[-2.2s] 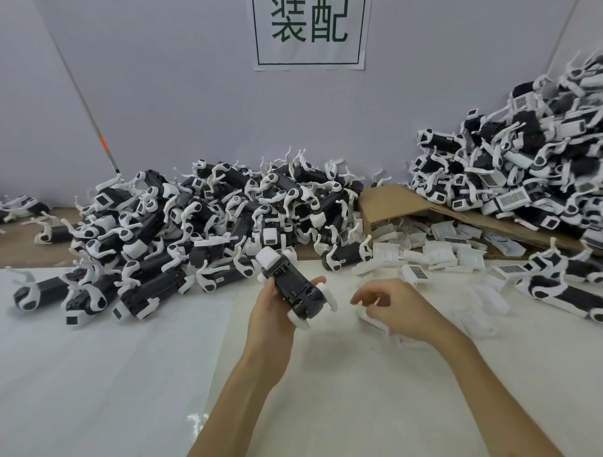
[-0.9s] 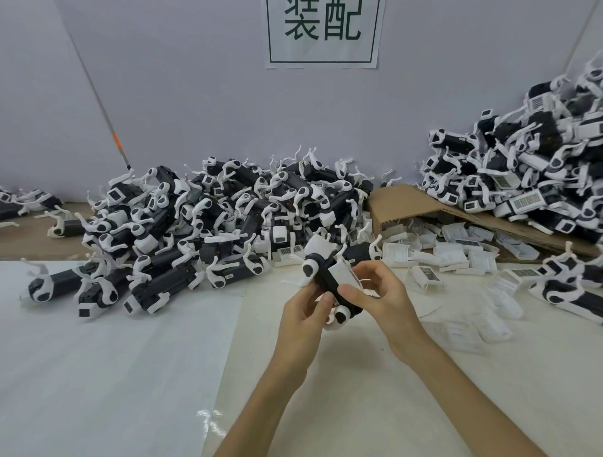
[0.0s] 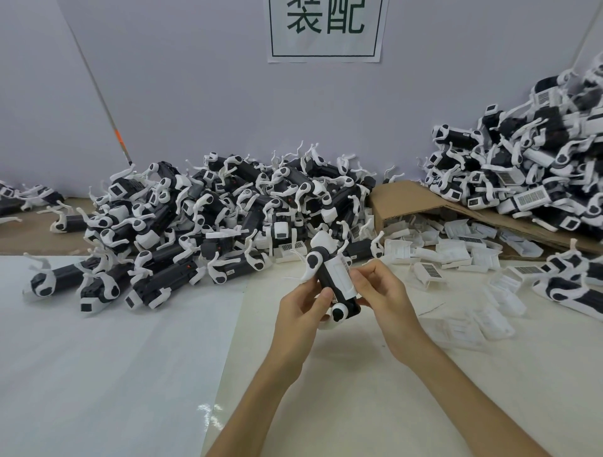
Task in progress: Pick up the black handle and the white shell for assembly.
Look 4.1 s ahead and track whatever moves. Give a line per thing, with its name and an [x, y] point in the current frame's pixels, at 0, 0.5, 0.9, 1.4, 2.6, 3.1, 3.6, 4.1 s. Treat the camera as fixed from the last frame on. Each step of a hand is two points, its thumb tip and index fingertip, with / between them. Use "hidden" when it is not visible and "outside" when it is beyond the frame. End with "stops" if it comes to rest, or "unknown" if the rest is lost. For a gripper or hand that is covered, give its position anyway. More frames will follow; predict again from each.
white shell with grille: [340, 277] [337, 280] [326, 284] [326, 285] [334, 281] [326, 283] [344, 292] [339, 295]
left hand: [329, 286]/[340, 272] [329, 285]/[343, 278] [325, 274]/[337, 275] [315, 277]/[339, 278] [345, 287]/[344, 275] [336, 294]/[337, 275] [350, 303]/[345, 284] [357, 303]/[347, 281]
right hand: [350, 270]/[348, 280] [342, 278]/[347, 283] [325, 287]/[326, 270] [325, 290]/[332, 282] [337, 281]/[320, 273] [336, 280]/[318, 261] [336, 277]/[326, 271] [338, 277]/[321, 272]

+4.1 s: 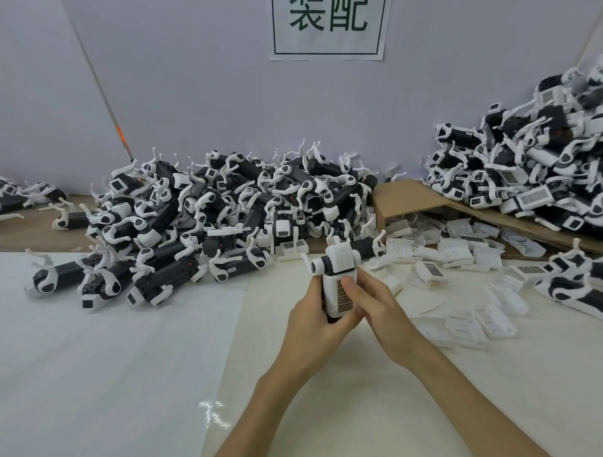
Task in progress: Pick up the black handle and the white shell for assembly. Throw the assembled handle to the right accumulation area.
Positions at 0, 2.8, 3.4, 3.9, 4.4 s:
black handle with white legs: [338, 281] outside stops
black handle with white legs: hidden hidden [345, 198] [341, 224] [334, 274]

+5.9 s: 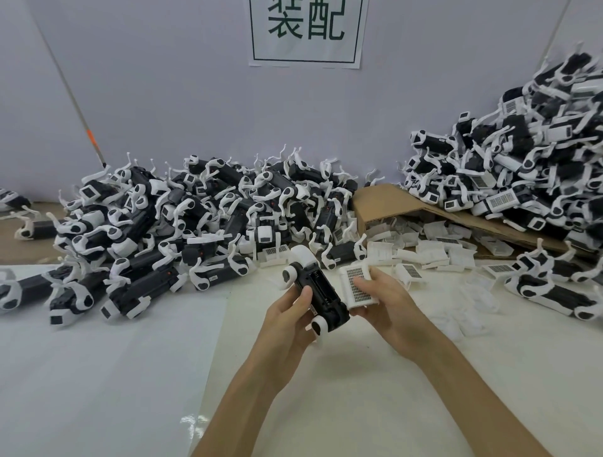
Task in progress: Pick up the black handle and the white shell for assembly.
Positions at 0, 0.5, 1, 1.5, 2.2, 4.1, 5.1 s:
white shell with grille: [358, 285] [343, 289] [338, 290] [335, 294] [327, 296] hidden hidden
left hand: [313, 286]/[325, 277] [323, 293]/[336, 278] [324, 295]/[336, 279] [339, 291]/[341, 280] [337, 305]/[335, 283] unknown
right hand: [352, 278]/[339, 275] [349, 274]/[329, 274] [345, 277]/[328, 271] [339, 278]/[330, 278] [328, 287]/[327, 277] unknown

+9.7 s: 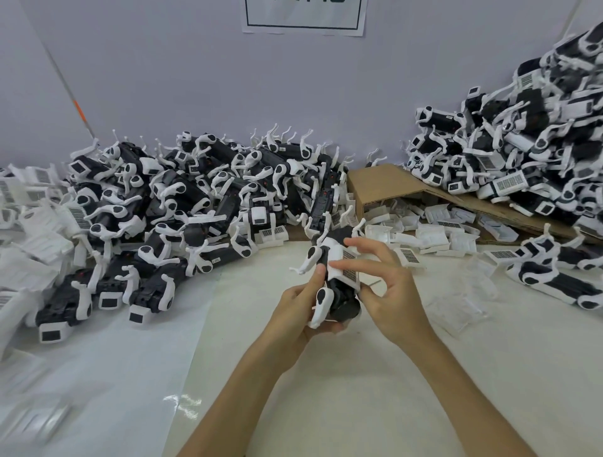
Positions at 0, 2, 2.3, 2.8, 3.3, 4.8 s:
black handle with white legs: [337, 278] hidden [345, 266] [360, 262] [366, 262] hidden
white shell with grille: [345, 267] hidden [346, 271] [362, 266] [368, 266] hidden
bunch of white shells: hidden [32, 245] [36, 237] [69, 244] [48, 216] hidden

